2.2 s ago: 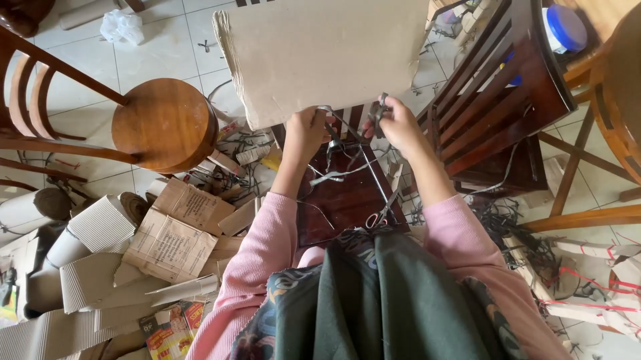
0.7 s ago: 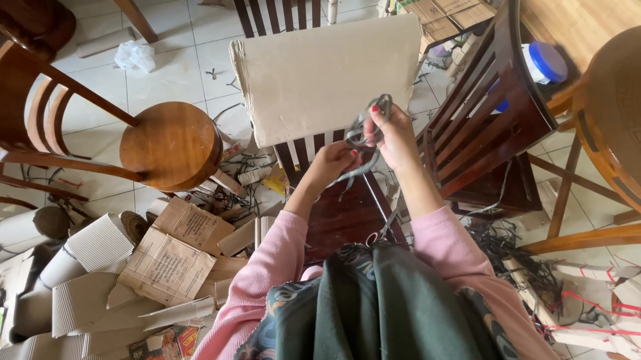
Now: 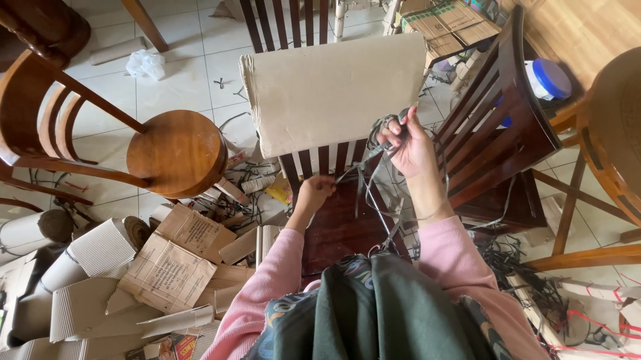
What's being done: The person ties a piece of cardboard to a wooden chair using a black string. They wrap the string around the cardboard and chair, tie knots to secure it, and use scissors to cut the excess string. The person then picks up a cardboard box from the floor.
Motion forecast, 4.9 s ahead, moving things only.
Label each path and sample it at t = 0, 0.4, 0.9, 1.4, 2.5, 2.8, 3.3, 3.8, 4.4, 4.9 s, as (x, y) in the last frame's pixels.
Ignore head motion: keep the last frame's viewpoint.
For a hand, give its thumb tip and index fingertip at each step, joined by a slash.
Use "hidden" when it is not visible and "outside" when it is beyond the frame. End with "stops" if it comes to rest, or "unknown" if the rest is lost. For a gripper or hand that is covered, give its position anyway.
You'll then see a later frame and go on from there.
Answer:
beige cardboard sheet: (333, 92) (333, 92) (333, 92) (333, 92) (333, 92) (333, 92) (333, 92) (333, 92) (339, 100) (340, 120)
long black string: (381, 140) (383, 126) (351, 143) (412, 114) (367, 171) (361, 177) (363, 178) (404, 110) (414, 118) (414, 163)
left hand: (329, 187)/(334, 181) (353, 189)/(356, 163) (345, 149)/(354, 151) (359, 204)/(365, 207) (367, 168)/(368, 155) (346, 152)/(347, 149) (357, 154)/(358, 147) (271, 124)/(240, 114) (273, 146)/(255, 136) (293, 187)/(286, 186)
right hand: (414, 108)/(401, 122) (417, 91)/(403, 108) (353, 158)/(365, 168) (419, 77)/(408, 101) (353, 173)/(360, 175) (367, 204)/(357, 162) (365, 192)/(373, 158) (409, 111)/(419, 101) (425, 118)/(426, 117) (425, 161)/(429, 162)

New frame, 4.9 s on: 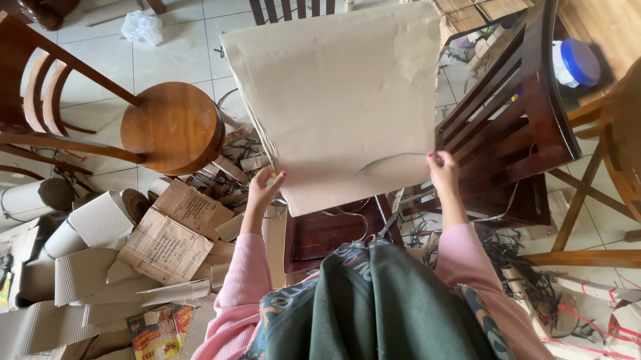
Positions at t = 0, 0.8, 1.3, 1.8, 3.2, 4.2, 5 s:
beige cardboard sheet: (339, 105) (330, 97) (330, 96) (329, 97) (339, 102) (324, 97) (317, 96)
long black string: (416, 155) (358, 95) (321, 80) (361, 99) (323, 22) (253, 12) (236, 88)
left hand: (286, 176)/(279, 173) (264, 144)/(263, 146) (286, 91)/(275, 56) (294, 53)/(292, 38) (253, 18)/(246, 29) (237, 10)/(232, 19) (231, 86)/(234, 95)
right hand: (428, 154)/(432, 155) (360, 81)/(361, 65) (329, 63)/(320, 34) (315, 43)/(309, 34) (431, 86)/(428, 78) (350, 67)/(360, 21) (350, 58)/(360, 16)

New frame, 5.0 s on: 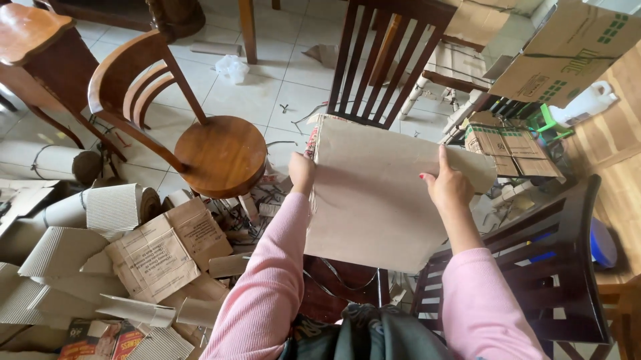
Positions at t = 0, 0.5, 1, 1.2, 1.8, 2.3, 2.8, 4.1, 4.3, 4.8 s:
long black string: (309, 155) (285, 187) (310, 184) (316, 179) (320, 182) (425, 241) (385, 214) (329, 205) (325, 204) (327, 200)
left hand: (306, 153)/(304, 160) (270, 196)/(269, 203) (329, 203)/(325, 202) (353, 201)/(349, 197) (361, 192)/(353, 191) (363, 203)/(363, 205) (362, 205)/(359, 206) (320, 201)/(318, 196) (321, 196)/(320, 190) (322, 196)/(322, 189)
right hand: (422, 176)/(442, 149) (418, 174)/(443, 152) (415, 174)/(444, 152) (414, 177)/(445, 153) (454, 253)/(461, 245) (389, 257)/(387, 269) (358, 215)/(358, 215) (330, 201)/(327, 206) (319, 213)/(325, 207) (335, 204)/(332, 205)

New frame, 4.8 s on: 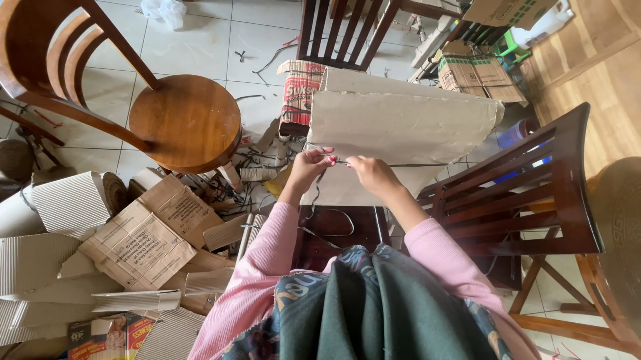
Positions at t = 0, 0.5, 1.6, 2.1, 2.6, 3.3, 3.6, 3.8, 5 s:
long black string: (343, 162) (358, 137) (370, 124) (354, 127) (356, 131) (360, 144) (357, 147) (353, 146) (346, 145)
left hand: (337, 158)/(333, 150) (344, 139)/(341, 133) (348, 120)/(323, 101) (330, 123)/(320, 119) (322, 139)/(309, 110) (302, 140)/(311, 141) (302, 140)/(310, 145) (301, 139)/(308, 143) (313, 133)/(316, 128)
right hand: (353, 165)/(349, 166) (376, 135)/(378, 133) (390, 119)/(389, 122) (377, 121)/(376, 123) (385, 117)/(379, 126) (405, 149)/(401, 144) (412, 144)/(405, 157) (408, 149)/(405, 164) (315, 149)/(316, 162)

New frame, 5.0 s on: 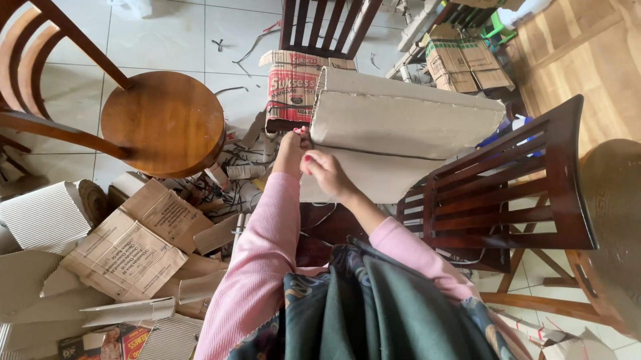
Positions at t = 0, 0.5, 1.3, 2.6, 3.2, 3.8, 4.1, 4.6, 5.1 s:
long black string: (335, 149) (323, 150) (320, 146) (315, 151) (315, 150) (314, 148) (313, 151) (309, 151) (319, 159)
left hand: (300, 135)/(303, 130) (296, 129)/(295, 127) (308, 145)/(309, 140) (306, 153)/(307, 142) (308, 153)/(310, 145) (302, 122)/(303, 118) (298, 126)/(300, 117) (293, 121)/(298, 117) (300, 150)/(292, 145)
right hand: (303, 159)/(306, 173) (333, 162)/(340, 178) (319, 147)/(329, 155) (315, 151)/(314, 149) (313, 153)/(310, 146) (328, 179)/(321, 176) (324, 182)/(319, 183) (319, 172)/(319, 182) (340, 181)/(336, 189)

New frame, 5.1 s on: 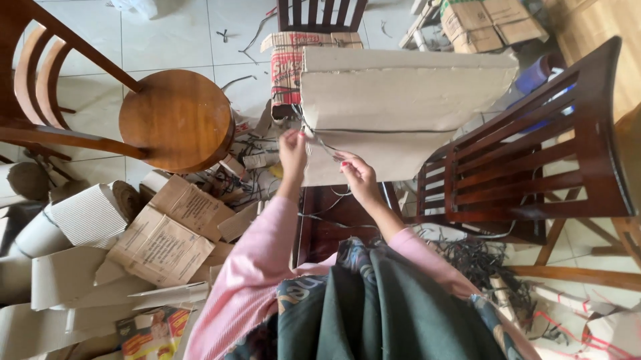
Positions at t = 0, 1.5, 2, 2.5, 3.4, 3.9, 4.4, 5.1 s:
long black string: (320, 142) (313, 176) (309, 153) (295, 191) (349, 267) (387, 269) (277, 199) (361, 273)
thin knotted black string: (325, 220) (325, 220) (325, 220) (325, 220) (325, 220) (325, 220) (341, 227) (336, 225)
scissors: hidden (398, 238) (345, 189) (328, 157) (392, 253) stops
left hand: (301, 134)/(294, 130) (332, 226)/(336, 226) (298, 239)/(303, 236) (286, 239)/(292, 237) (354, 276)/(352, 269) (378, 278)/(377, 273) (303, 204)/(290, 213) (358, 266)/(362, 258)
right hand: (342, 163)/(338, 171) (383, 249)/(382, 255) (355, 200)/(347, 210) (344, 152)/(334, 181) (383, 260)/(387, 265) (387, 244)/(389, 244) (396, 224)/(395, 222) (394, 238)/(393, 235)

